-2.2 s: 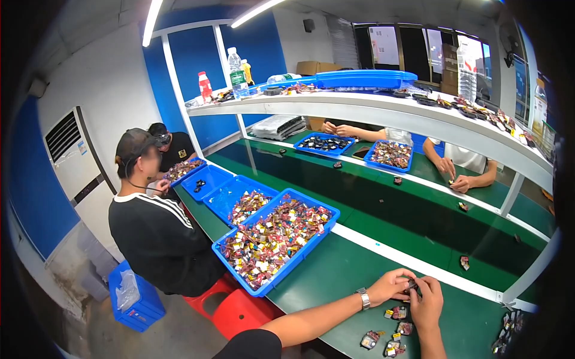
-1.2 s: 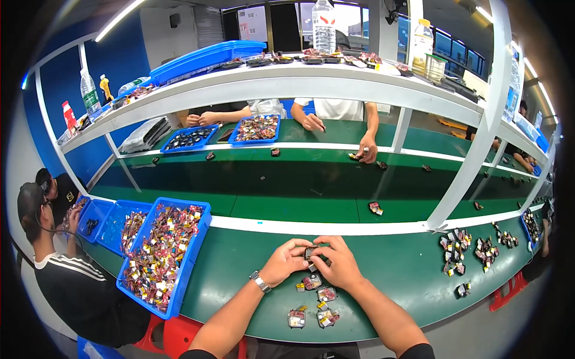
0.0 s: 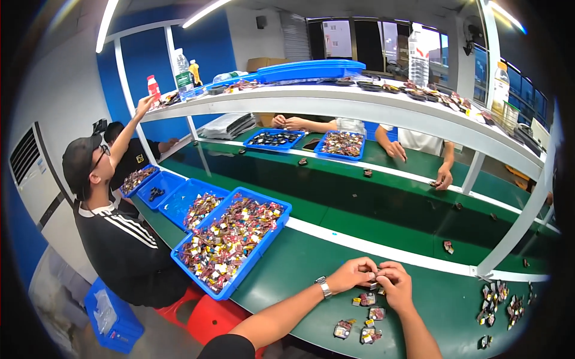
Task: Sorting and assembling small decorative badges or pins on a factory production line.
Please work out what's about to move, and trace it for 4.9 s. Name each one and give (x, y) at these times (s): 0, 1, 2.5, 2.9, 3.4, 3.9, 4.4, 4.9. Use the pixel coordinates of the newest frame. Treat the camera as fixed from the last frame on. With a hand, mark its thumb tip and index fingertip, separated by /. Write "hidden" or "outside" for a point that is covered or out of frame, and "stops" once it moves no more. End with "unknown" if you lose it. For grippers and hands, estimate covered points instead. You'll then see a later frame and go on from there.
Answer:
small black casing with wired electronics: (376, 275) (402, 269) (402, 267) (399, 271) (396, 271) (395, 272) (392, 265) (414, 239)
left hand: (372, 274)/(376, 271) (365, 270)/(371, 263) (365, 268)/(371, 261) (365, 269)/(371, 262) (366, 271)/(372, 264) (368, 271)/(374, 265) (369, 272)/(375, 264) (358, 259)/(361, 257)
right hand: (379, 278)/(378, 275) (372, 277)/(374, 271) (373, 278)/(373, 270) (376, 273)/(379, 268) (375, 275)/(377, 272) (376, 277)/(378, 274) (379, 272)/(383, 266) (418, 237)/(422, 237)

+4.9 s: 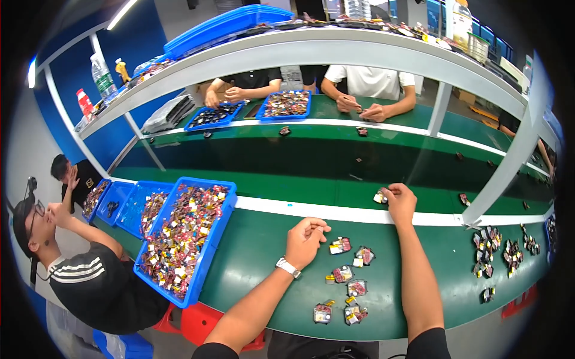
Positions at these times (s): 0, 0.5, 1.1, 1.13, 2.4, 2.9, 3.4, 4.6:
small black casing with wired electronics: (382, 197) (461, 199) stops
left hand: (322, 228)/(325, 225) (320, 233)/(325, 224) (332, 243)/(337, 234) (333, 243)/(338, 234) (334, 244)/(341, 230) (335, 249)/(343, 233) (334, 245)/(341, 234) (329, 241)/(336, 232)
right hand: (387, 190)/(391, 189) (351, 246)/(358, 234) (348, 252)/(347, 236) (350, 250)/(348, 235) (348, 250)/(347, 243) (347, 249)/(346, 246) (344, 250)/(343, 244) (339, 251)/(336, 243)

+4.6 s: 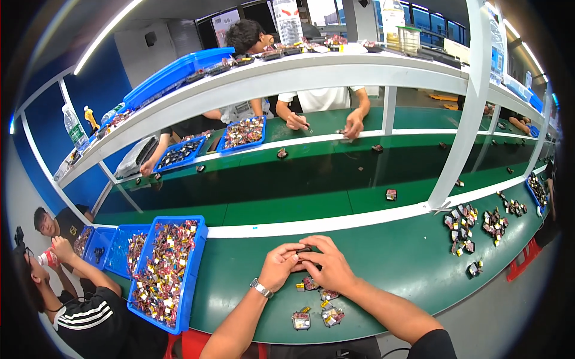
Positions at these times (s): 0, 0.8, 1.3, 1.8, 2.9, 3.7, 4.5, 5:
small black casing with wired electronics: (304, 254) (303, 249) (300, 248) (304, 251) (302, 253) (345, 198) (355, 208) (355, 208)
small black casing with wired electronics: hidden hidden hidden hidden hidden (333, 263) (330, 262) (321, 263)
left hand: (298, 255)/(302, 245) (300, 255)/(304, 245) (301, 253)/(306, 243) (300, 253)/(305, 244) (301, 253)/(306, 244) (301, 253)/(305, 245) (303, 245)/(306, 241) (314, 256)/(318, 249)
right hand: (306, 262)/(302, 255) (310, 261)/(303, 254) (311, 256)/(307, 250) (311, 258)/(308, 252) (311, 256)/(308, 249) (343, 203)/(347, 191) (333, 251)/(330, 247) (322, 255)/(319, 252)

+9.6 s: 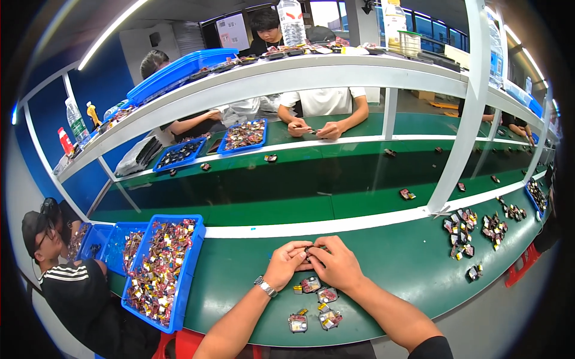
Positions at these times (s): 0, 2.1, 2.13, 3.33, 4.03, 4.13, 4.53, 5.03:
small black casing with wired electronics: (309, 252) (332, 255) (330, 255) (299, 243) (292, 246) stops
left hand: (305, 252)/(311, 244) (308, 254)/(309, 249) (308, 254)/(309, 250) (300, 247)/(302, 238) (299, 247)/(299, 244) stops
right hand: (315, 257)/(314, 254) (313, 255)/(316, 249) (313, 255)/(316, 249) (317, 242)/(317, 238) (306, 252)/(307, 246) (307, 252)/(307, 246) (305, 252)/(305, 246) (304, 256)/(301, 248)

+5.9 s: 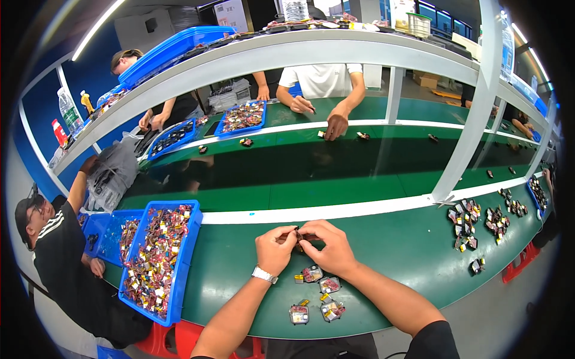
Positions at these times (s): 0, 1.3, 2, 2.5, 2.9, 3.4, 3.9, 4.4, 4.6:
small black casing with wired electronics: (298, 236) (390, 185) stops
small black casing with wired electronics: (312, 274) (310, 265) (316, 237) (308, 237) (309, 237) (311, 241) stops
left hand: (293, 231)/(293, 227) (296, 231)/(302, 227) (310, 241)/(314, 227) (304, 238)/(305, 224) (306, 239)/(310, 225) (308, 242)/(313, 228) stops
right hand: (304, 242)/(301, 232) (317, 258)/(318, 253) (316, 235)/(313, 222) (325, 241)/(318, 235) (327, 240)/(319, 239) (324, 248)/(320, 245) (320, 245)/(316, 242) stops

